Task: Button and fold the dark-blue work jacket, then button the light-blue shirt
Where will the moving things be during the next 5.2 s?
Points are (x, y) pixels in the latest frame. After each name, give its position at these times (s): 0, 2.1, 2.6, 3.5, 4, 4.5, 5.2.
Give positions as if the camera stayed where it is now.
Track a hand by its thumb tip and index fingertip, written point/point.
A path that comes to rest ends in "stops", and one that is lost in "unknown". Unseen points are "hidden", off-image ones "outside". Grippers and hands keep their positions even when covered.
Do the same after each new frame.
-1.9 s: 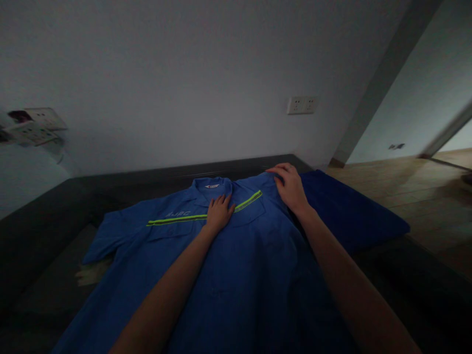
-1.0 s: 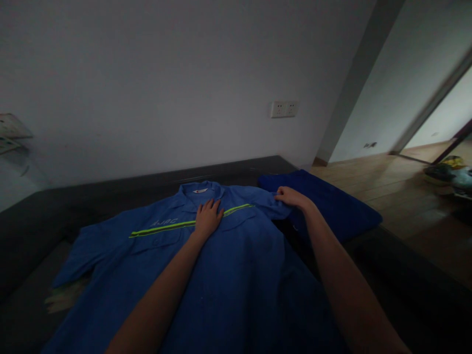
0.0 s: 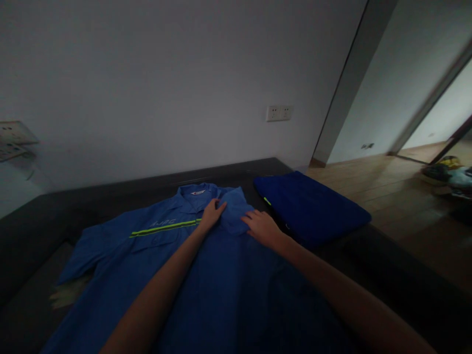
light-blue work shirt with neon stripe: (203, 264) (204, 298) (204, 292) (204, 283) (203, 276) stops
left hand: (225, 204)/(223, 202) outside unknown

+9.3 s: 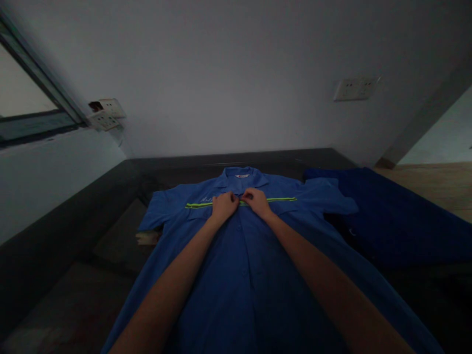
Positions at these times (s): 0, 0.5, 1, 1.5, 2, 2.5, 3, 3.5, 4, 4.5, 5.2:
right hand: (242, 198)/(242, 200) (243, 198)/(243, 199) (243, 196)/(242, 196) (242, 197)/(242, 197) (242, 197)/(242, 197) (242, 196)/(242, 197) (242, 196)/(241, 197) (243, 197)/(241, 197) (244, 197)/(243, 197) (248, 198)/(245, 194) (252, 196)/(249, 191)

